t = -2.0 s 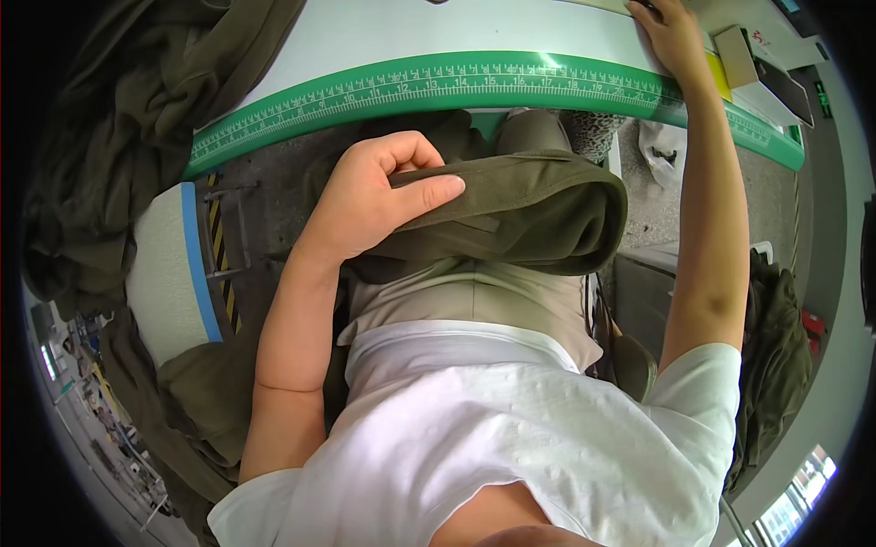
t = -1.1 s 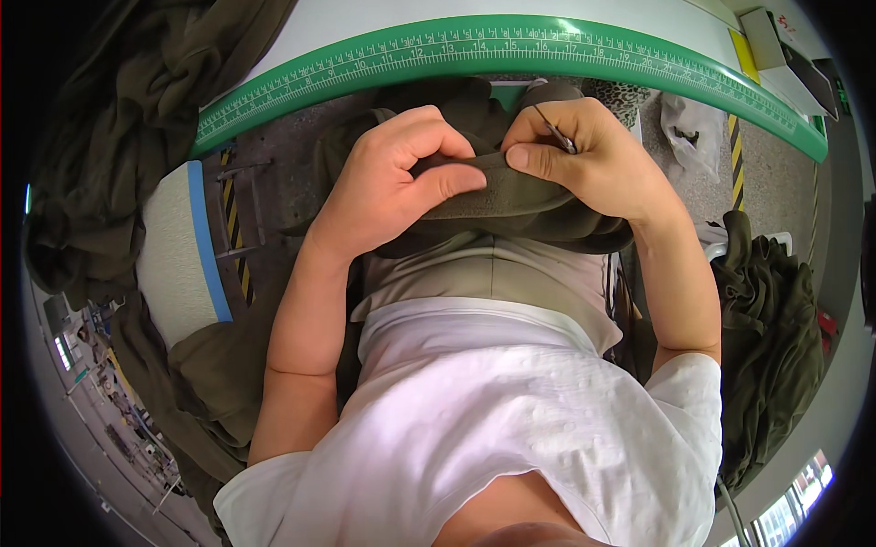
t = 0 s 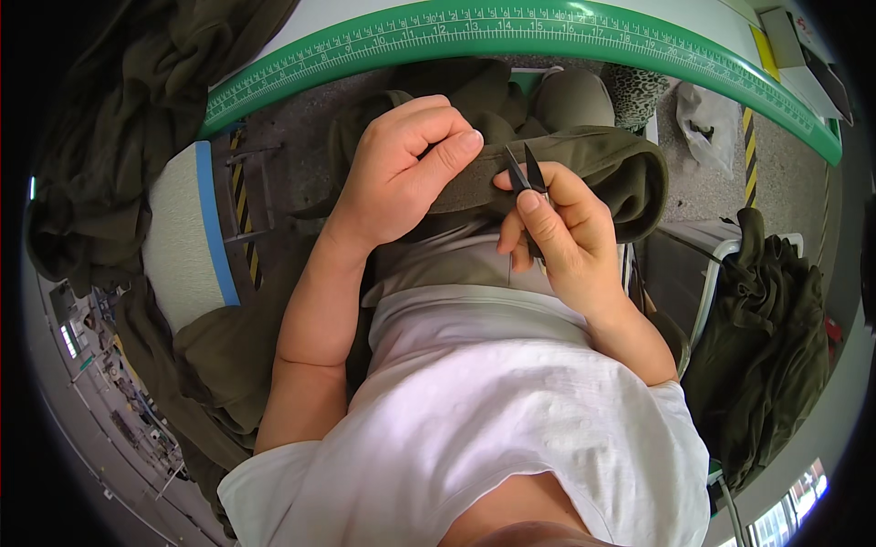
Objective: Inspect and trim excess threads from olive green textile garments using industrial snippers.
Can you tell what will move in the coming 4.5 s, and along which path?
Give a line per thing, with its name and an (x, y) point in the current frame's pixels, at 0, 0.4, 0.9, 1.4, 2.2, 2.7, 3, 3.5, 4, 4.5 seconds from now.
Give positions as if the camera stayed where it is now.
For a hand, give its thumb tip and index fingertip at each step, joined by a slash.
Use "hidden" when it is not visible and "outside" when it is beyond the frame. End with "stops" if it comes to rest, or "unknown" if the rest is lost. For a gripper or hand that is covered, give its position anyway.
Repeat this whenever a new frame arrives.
olive green garment: (493, 150) (489, 147) (493, 147) (494, 150) (491, 149) (490, 141) (485, 138) (479, 137) (480, 159) (493, 148)
black thread snippers: (530, 189) (517, 197) (511, 198) (506, 200) (509, 197) (503, 189) (502, 187) (502, 180) (530, 159) (545, 138)
left hand: (476, 141)/(455, 154) (473, 143)/(453, 156) (472, 141)/(460, 155) (466, 146)/(469, 150) (466, 142)/(468, 128) (458, 173)/(457, 160) (451, 174)/(459, 169) (432, 165)/(435, 129) (464, 195)/(453, 122) (480, 195)/(481, 170)
right hand: (523, 193)/(500, 183) (509, 206)/(493, 187) (502, 207)/(488, 190) (498, 210)/(484, 194) (501, 204)/(486, 193) (493, 200)/(481, 182) (491, 202)/(480, 180) (493, 191)/(482, 170) (503, 168)/(510, 162) (509, 159)/(509, 177)

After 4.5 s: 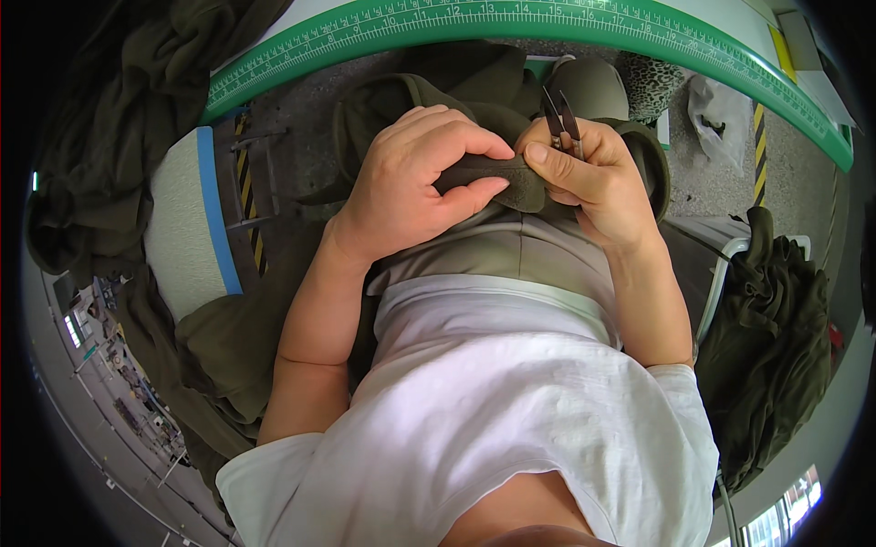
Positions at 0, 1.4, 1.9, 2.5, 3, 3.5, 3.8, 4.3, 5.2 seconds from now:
black thread snippers: (564, 126) hidden (530, 192) (529, 192) (527, 188) (521, 184) (519, 182) stops

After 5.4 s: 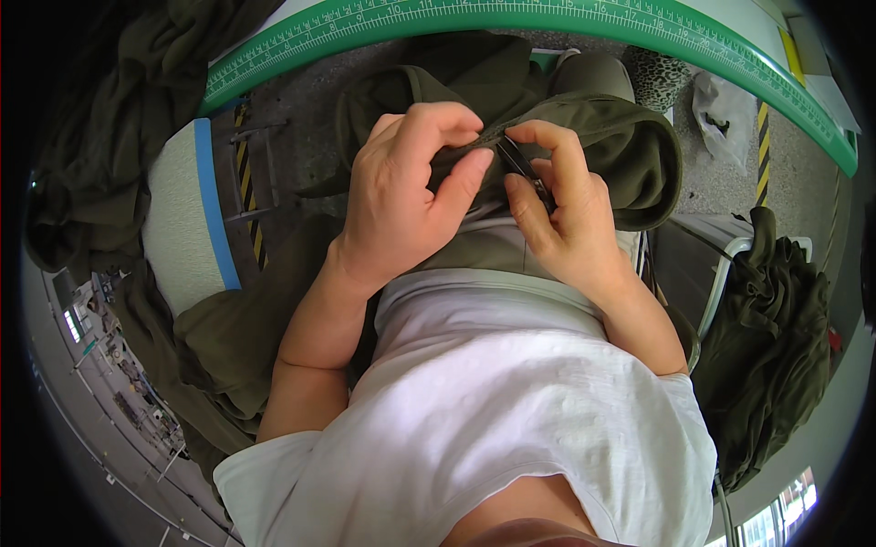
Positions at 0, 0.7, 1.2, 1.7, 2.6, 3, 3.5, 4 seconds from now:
olive green garment: (506, 116) (508, 131) (507, 137) stops
black thread snippers: (526, 171) (517, 195) (515, 199) (515, 206) stops
left hand: (476, 154)/(473, 131) (469, 161)/(466, 97) (470, 176)/(473, 103) stops
right hand: (517, 181)/(521, 132) (512, 196)/(506, 162) (510, 203)/(501, 169) (503, 212)/(503, 169) (494, 220)/(499, 175) (494, 221)/(499, 175) stops

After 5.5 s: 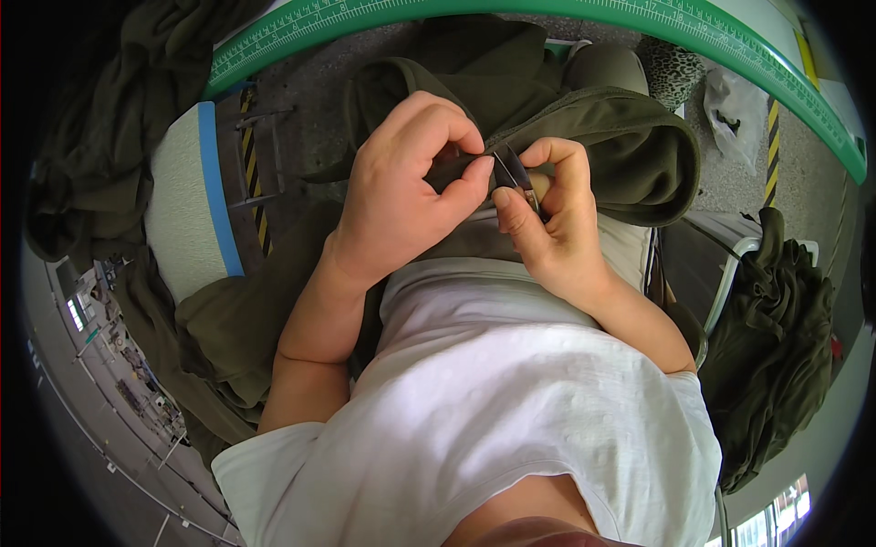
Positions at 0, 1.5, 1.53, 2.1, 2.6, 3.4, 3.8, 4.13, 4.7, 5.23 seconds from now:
left hand: (479, 166)/(474, 147) (471, 155)/(473, 158) (471, 155)/(474, 159) (467, 153)/(475, 159) (474, 172)/(473, 159) (467, 160)/(470, 165) (471, 159)/(477, 165) (469, 158)/(477, 164) (472, 159)/(479, 165) (473, 153)/(483, 160)
right hand: (499, 197)/(524, 147) (507, 198)/(512, 147) (507, 198)/(512, 147) (498, 197)/(505, 149) (496, 194)/(506, 146) (502, 206)/(503, 155) (501, 203)/(502, 153) stops

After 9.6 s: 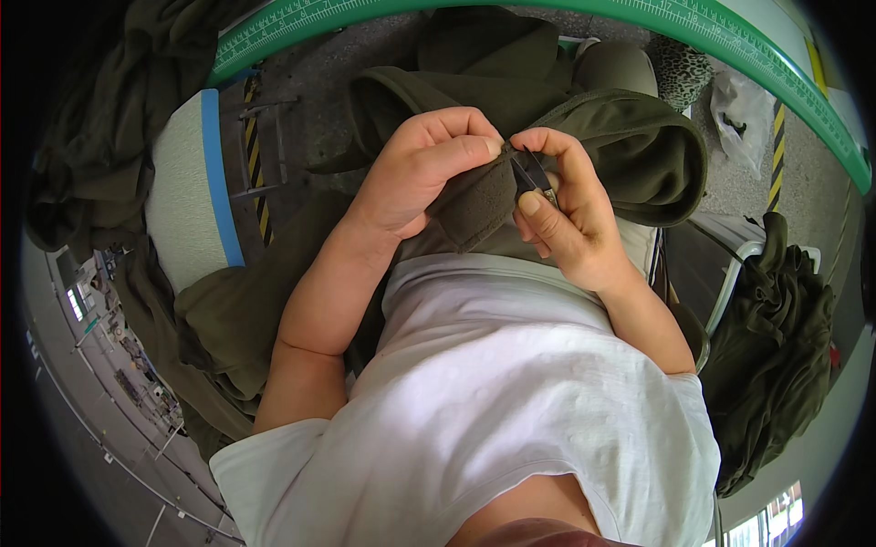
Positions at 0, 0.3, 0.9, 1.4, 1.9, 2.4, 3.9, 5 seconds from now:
black thread snippers: (535, 182) (536, 180) (531, 173) (530, 170) (529, 175) (520, 180) (522, 170) (522, 177)
left hand: (489, 145)/(498, 157) (492, 143)/(499, 155) (498, 150)/(498, 163) (495, 132)/(487, 152) (492, 138)/(483, 148) (481, 158)/(479, 148) (487, 133)/(476, 113) (496, 150)/(478, 142)
right hand: (517, 195)/(516, 139) (517, 193)/(516, 137) (511, 187)/(517, 136) (522, 184)/(535, 140) (519, 191)/(530, 144) (510, 193)/(528, 147) (515, 182)/(524, 156) (513, 186)/(512, 155)

